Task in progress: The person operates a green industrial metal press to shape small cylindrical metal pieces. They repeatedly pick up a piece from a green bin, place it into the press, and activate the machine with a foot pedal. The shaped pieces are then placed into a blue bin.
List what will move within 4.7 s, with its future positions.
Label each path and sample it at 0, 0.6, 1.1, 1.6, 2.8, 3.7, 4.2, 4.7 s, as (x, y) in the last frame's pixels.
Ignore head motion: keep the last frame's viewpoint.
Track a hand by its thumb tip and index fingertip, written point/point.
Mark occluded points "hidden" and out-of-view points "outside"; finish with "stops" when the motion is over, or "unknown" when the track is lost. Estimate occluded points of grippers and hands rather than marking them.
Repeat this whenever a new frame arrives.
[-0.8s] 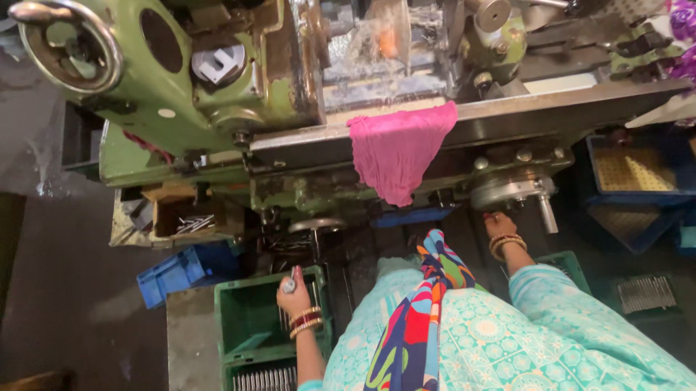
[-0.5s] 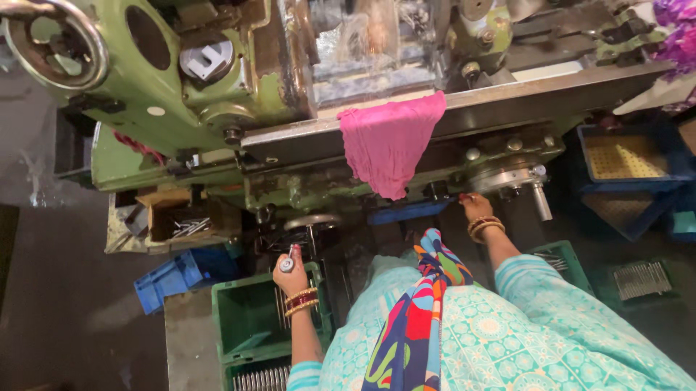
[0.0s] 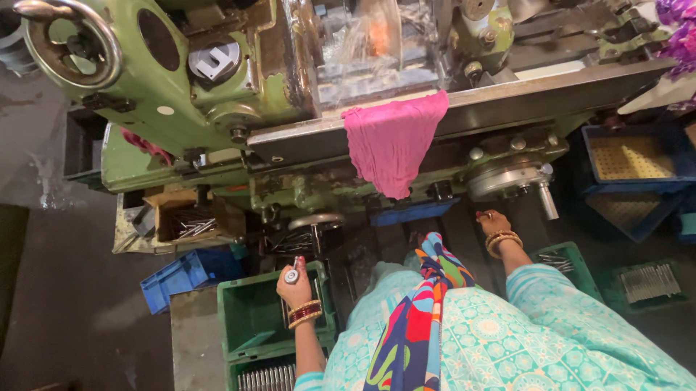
metal pin with round collar: (291, 276) (293, 281) (295, 279) (298, 281) hidden (384, 62) stops
right hand: (476, 208)/(477, 211) (458, 212)/(458, 215) (460, 216)/(460, 217) (451, 214)/(448, 213) (573, 30)/(574, 20) (550, 23)/(542, 24) (551, 31)/(542, 25) (550, 32)/(541, 28)

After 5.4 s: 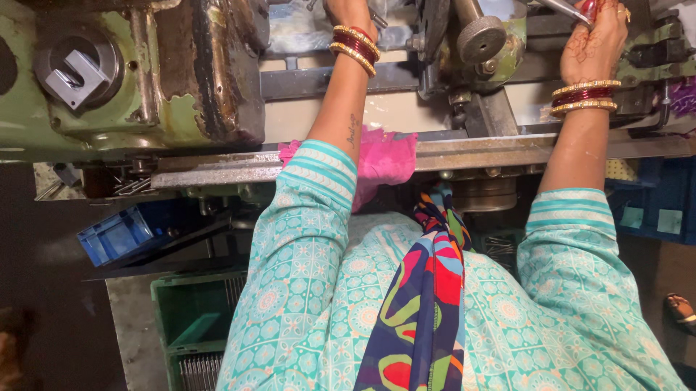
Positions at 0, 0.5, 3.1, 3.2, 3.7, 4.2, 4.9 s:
metal pin with round collar: hidden hidden hidden (274, 81) (274, 219) (278, 236) (268, 231)
right hand: (594, 25)/(584, 16) (590, 26)/(577, 18) (560, 161)/(559, 152) (532, 168)/(531, 163) (316, 204)/(313, 206) (295, 225)/(300, 236) (286, 223)/(284, 226)

